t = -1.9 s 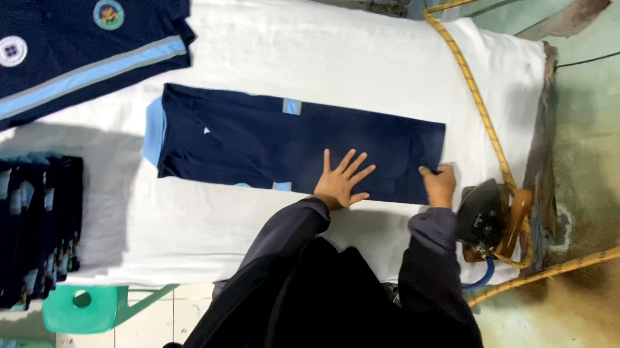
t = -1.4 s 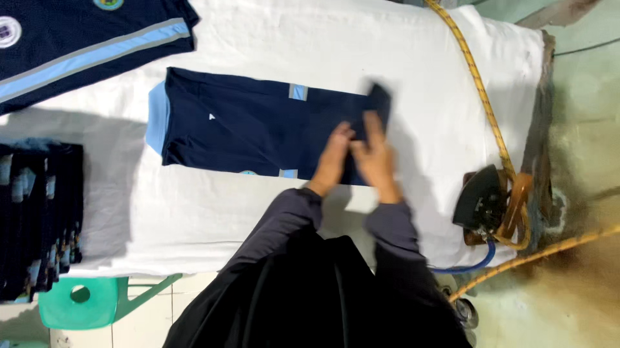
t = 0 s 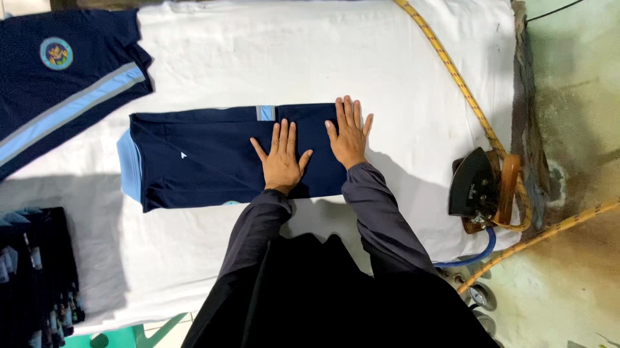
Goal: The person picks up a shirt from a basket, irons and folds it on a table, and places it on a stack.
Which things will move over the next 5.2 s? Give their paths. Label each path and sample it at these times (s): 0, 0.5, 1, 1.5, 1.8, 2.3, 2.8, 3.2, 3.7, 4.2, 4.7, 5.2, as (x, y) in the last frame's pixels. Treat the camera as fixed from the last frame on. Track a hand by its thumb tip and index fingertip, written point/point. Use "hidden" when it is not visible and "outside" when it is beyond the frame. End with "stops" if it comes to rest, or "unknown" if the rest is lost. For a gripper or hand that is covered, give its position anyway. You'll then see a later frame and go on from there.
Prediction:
navy polo shirt with light blue collar: (242, 157) (242, 155) (246, 152) (217, 160) (180, 159) (167, 164) (169, 159) (170, 163) (182, 164) (177, 167) (181, 187) (362, 180)
left hand: (311, 149)/(294, 123) (309, 154)/(290, 125) (308, 179)/(299, 151) (294, 172)/(290, 152) (154, 179)/(176, 168) (120, 197)/(135, 186) (155, 145)/(123, 123) (157, 144)/(128, 123) (125, 199)/(132, 207) (147, 196)/(140, 199) (113, 224)/(91, 190) (327, 126)/(336, 119)
right hand: (328, 120)/(339, 98) (346, 187)/(356, 174) (347, 175)/(357, 176) (294, 165)/(300, 164) (218, 180)/(209, 153) (195, 189)/(182, 164) (196, 187)/(182, 162) (192, 140)/(198, 108) (164, 124)/(160, 105) (144, 132)/(146, 112) (243, 171)/(235, 147) (333, 226)/(337, 210)

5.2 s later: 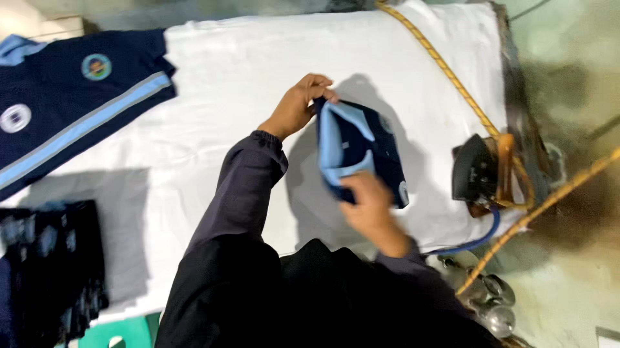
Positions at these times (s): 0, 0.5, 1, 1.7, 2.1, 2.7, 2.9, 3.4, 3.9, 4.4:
navy polo shirt with light blue collar: (358, 153) (319, 160) (321, 157) (315, 156) (315, 156) (318, 156) (321, 156) (317, 154) stops
left hand: (324, 108)/(331, 100) (267, 115)/(276, 113) (286, 182)/(275, 169) (334, 204)/(332, 191) (338, 196)/(335, 192) (309, 173)/(317, 163) (307, 147)/(308, 133) (273, 153)/(265, 140) (278, 194)/(267, 195) (273, 193)/(264, 196)
right hand: (335, 198)/(337, 181) (295, 187)/(291, 173) (355, 166)/(361, 151) (351, 199)/(351, 196) (358, 205)/(356, 199) (343, 183)/(347, 163) (328, 179)/(335, 156) (309, 173)/(314, 149) (293, 176)/(298, 148) (300, 178)/(305, 151)

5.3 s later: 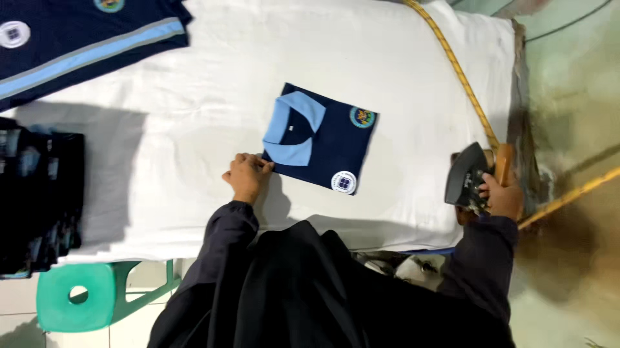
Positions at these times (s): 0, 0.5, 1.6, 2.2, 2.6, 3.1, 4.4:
steam iron with wooden handle: (478, 177) (356, 132) (312, 157) (335, 155) (371, 124) (372, 193) (475, 188)
left hand: (271, 166)/(262, 164) (274, 165)/(264, 166) (269, 163)/(264, 165) (291, 132)/(290, 111) (303, 134)/(297, 112) (301, 134)/(298, 113) (283, 138)/(272, 128)
right hand: (484, 175)/(488, 177) (365, 133)/(373, 105) (316, 163)/(314, 156) (348, 159)/(347, 148) (384, 124)/(385, 117) (384, 202)/(383, 196) (349, 170)/(354, 167)

